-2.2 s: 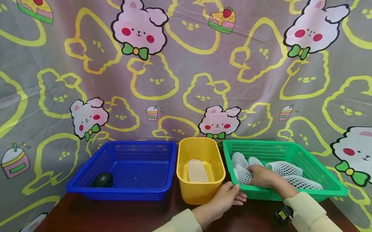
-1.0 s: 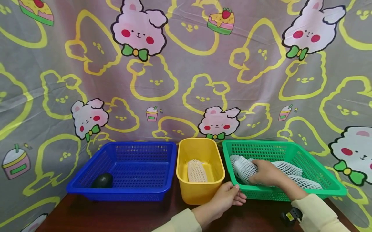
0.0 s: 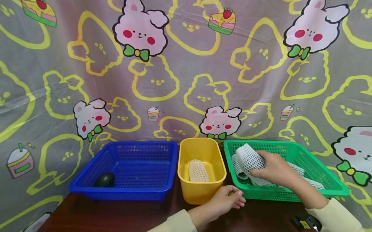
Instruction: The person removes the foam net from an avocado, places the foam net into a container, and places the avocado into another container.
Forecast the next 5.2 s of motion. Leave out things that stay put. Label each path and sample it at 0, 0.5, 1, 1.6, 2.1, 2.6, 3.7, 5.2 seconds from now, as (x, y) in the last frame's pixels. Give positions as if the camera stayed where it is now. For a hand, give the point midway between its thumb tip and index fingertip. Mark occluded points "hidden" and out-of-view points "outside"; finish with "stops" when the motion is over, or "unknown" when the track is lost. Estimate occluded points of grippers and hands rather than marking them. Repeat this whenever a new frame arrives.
white foam net sleeve: (251, 161) (247, 168) (241, 175) (225, 193) (210, 210) (201, 219) (198, 219) (203, 218)
dark green avocado: (253, 163) (249, 171) (243, 178) (228, 195) (213, 212) (204, 219) (201, 220) (206, 219)
left hand: (243, 195) (236, 207) (220, 212) (201, 214) (189, 214) (182, 212) (183, 214) (190, 222)
right hand: (251, 165) (246, 169) (239, 179) (223, 198) (209, 213) (200, 223) (196, 222) (211, 221)

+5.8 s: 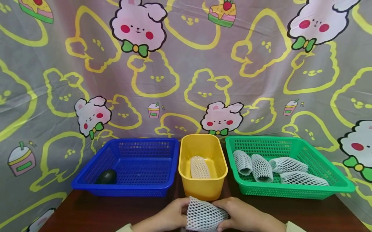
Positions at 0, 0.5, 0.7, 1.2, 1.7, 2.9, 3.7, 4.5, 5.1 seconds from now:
white foam net sleeve: (205, 215) (205, 216) (205, 216) (205, 212) (208, 211) (209, 212) (224, 207) (226, 184) (212, 149)
dark green avocado: (206, 216) (204, 216) (203, 216) (200, 212) (198, 211) (193, 209) (188, 208) stops
left hand: (198, 218) (202, 218) (201, 218) (198, 214) (194, 213) (192, 211) (187, 209) stops
right hand: (211, 220) (211, 221) (211, 221) (214, 215) (217, 212) (215, 213) (229, 208) (232, 185) (222, 152)

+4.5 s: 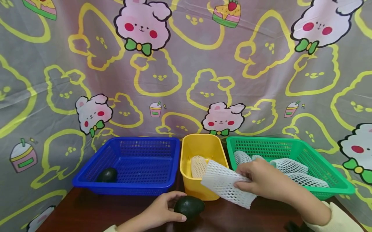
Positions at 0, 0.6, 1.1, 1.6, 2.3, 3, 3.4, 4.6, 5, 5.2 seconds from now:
white foam net sleeve: (228, 184) (215, 150) (209, 149) (208, 150) (206, 147) (207, 151) (211, 166) hidden (212, 161) (212, 161)
dark green avocado: (189, 207) (190, 207) (190, 207) (190, 207) (189, 206) (189, 207) (189, 206) (178, 201) (168, 194) (163, 189)
left hand: (186, 208) (187, 208) (187, 208) (186, 208) (186, 207) (186, 208) (186, 207) (174, 202) (164, 194) (159, 189)
right hand: (235, 185) (224, 152) (215, 150) (211, 151) (209, 155) (209, 162) (209, 159) (200, 158) (195, 163) (191, 165)

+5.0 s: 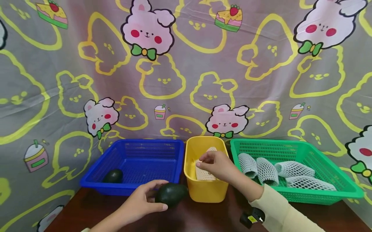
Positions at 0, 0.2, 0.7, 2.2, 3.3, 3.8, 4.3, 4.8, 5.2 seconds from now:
dark green avocado: (171, 194) (167, 189) (152, 176) (129, 157) (131, 162) stops
left hand: (168, 195) (163, 189) (149, 176) (129, 158) (129, 164) stops
right hand: (198, 164) (194, 166) (181, 178) (171, 189) stops

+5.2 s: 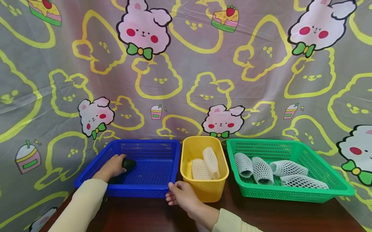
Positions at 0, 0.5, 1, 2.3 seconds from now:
left hand: (124, 164) (129, 162) (136, 161) (183, 178)
right hand: (168, 188) (169, 190) (175, 191) (225, 169)

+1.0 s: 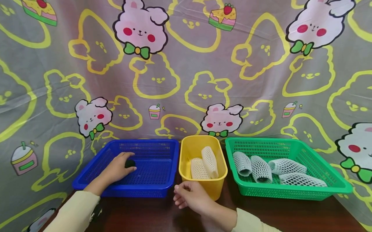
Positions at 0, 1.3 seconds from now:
left hand: (135, 161) (181, 178)
right hand: (173, 191) (223, 169)

